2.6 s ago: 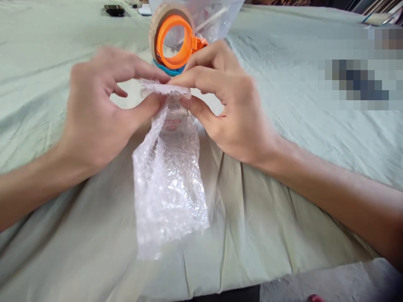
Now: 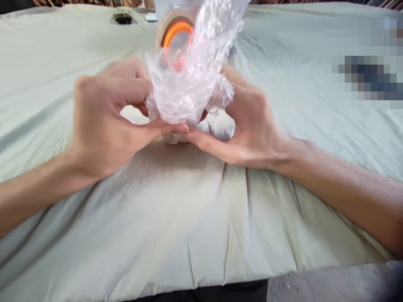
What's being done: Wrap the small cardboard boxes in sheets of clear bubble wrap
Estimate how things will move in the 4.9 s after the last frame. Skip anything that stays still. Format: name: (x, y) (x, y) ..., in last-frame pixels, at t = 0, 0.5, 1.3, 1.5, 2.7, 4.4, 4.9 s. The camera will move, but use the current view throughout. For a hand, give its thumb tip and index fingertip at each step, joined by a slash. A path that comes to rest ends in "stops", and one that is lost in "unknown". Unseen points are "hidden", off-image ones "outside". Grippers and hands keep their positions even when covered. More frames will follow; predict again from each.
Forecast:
clear bubble wrap sheet: (188, 88) (187, 87) (181, 92) (180, 109) (183, 117) hidden hidden
left hand: (190, 131)/(167, 123) (179, 118)/(164, 121) (187, 97)/(152, 92) (176, 97)/(174, 94) (190, 135)/(173, 105) unknown
right hand: (185, 133)/(194, 122) (174, 107)/(211, 103) (181, 112)/(197, 110) (177, 127)/(175, 104) (186, 135)/(177, 103) (386, 241)/(350, 203) unknown

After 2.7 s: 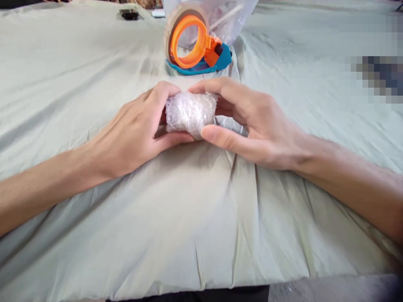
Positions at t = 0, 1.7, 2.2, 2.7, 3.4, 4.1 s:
clear bubble wrap sheet: (191, 114) hidden hidden (196, 121) (195, 125) (203, 127)
strip of clear tape: hidden (392, 248) hidden hidden (186, 98) (189, 101)
right hand: (195, 133)/(186, 99) outside/(371, 210) unknown

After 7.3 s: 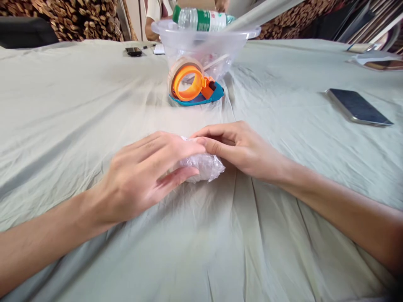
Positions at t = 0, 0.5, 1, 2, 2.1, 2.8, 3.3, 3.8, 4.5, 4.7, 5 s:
clear bubble wrap sheet: (203, 163) (202, 163) (200, 163) (200, 164) (198, 165) (198, 161) (194, 163) (191, 160) (190, 154) (191, 153) (186, 152)
left hand: (197, 165)/(201, 161) (193, 163)/(200, 158) (194, 163)/(199, 158) (195, 161)/(199, 154) (195, 160)/(198, 151) (186, 175)/(193, 126) (186, 185)/(189, 132) (175, 173)/(180, 135) (177, 169)/(184, 136) (178, 166)/(184, 131) (167, 154)/(195, 130)
right hand: (186, 142)/(190, 153) (187, 141)/(189, 152) (194, 135)/(182, 126) (191, 143)/(188, 144) (190, 146)/(189, 145) (210, 131)/(191, 132) (204, 140)/(186, 134) (206, 139)/(183, 133) (186, 178)/(176, 132) (192, 146)/(184, 133) (181, 142)/(189, 139)

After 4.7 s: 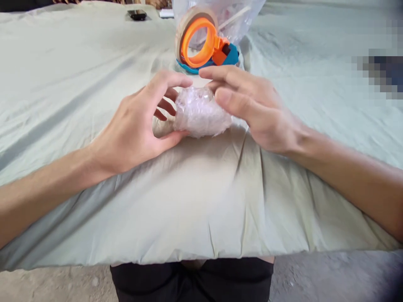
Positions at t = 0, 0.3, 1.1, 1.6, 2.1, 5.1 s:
clear bubble wrap sheet: (201, 112) (197, 109) (194, 101) (186, 97) (186, 95) (182, 99)
strip of clear tape: hidden hidden (214, 79) (198, 95) (203, 105) hidden
left hand: (186, 129)/(196, 87) (175, 116)/(209, 84) (170, 106)/(197, 78) (187, 104)/(184, 75) (180, 95)/(190, 76) (183, 96)/(186, 74)
right hand: (204, 97)/(195, 92) (194, 82)/(201, 95) (213, 73)/(222, 85) (208, 85)/(211, 101) (211, 93)/(216, 112) unknown

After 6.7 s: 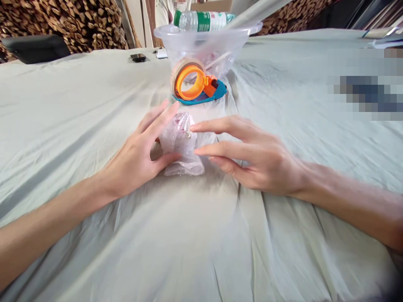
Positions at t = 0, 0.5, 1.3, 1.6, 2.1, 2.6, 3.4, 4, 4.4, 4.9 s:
clear bubble wrap sheet: (181, 145) (182, 154) (185, 151) (186, 151) (185, 150) (189, 141) (197, 131) (199, 136) (197, 147) (187, 155)
small white and red cardboard box: (181, 134) (180, 138) (186, 137) (186, 138) (185, 138) (186, 135) (193, 132) (195, 134) (209, 125) (222, 138)
left hand: (178, 155)/(185, 106) (169, 131)/(179, 122) (165, 154)/(184, 157) (163, 151)/(182, 155) (171, 146)/(187, 123) (169, 145)/(181, 105) (172, 154)/(191, 150) (190, 163)/(183, 121) (175, 152)/(188, 128) (172, 155)/(167, 156)
right hand: (213, 154)/(196, 157) (215, 169)/(187, 165) (230, 155)/(199, 167) (231, 152)/(202, 162) (224, 171)/(195, 175) (213, 162)/(193, 167) (208, 137)/(207, 123) (205, 143)/(197, 124) (206, 140)/(207, 117) (216, 154)/(212, 124)

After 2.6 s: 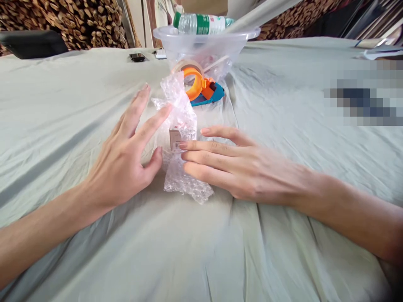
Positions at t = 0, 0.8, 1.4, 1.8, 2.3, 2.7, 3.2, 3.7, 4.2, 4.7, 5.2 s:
clear bubble wrap sheet: (184, 144) (192, 134) (194, 139) (192, 150) (182, 158) (182, 165) (183, 166) (187, 163) (190, 163) (192, 166) (194, 167)
small white and red cardboard box: (181, 138) (188, 135) (190, 137) (204, 128) (216, 142) (208, 143) (208, 137) (252, 104) (258, 111) (258, 111) (251, 113)
left hand: (163, 148)/(176, 108) (166, 157)/(185, 153) (184, 167)/(179, 124) (169, 155)/(183, 130) (167, 158)/(162, 158) (169, 167)/(175, 143) (169, 167)/(175, 145) (170, 168)/(178, 146) (173, 167)/(174, 145) (163, 156)/(164, 125) (154, 150)/(166, 139)
right hand: (207, 166)/(187, 170) (203, 141)/(202, 126) (201, 146)/(193, 127) (201, 144)/(202, 120) (210, 158)/(206, 128) (205, 150)/(195, 130) (201, 151)/(194, 127) (246, 114)/(241, 95) (214, 151)/(199, 141) (213, 158)/(204, 131) (233, 125)/(239, 93)

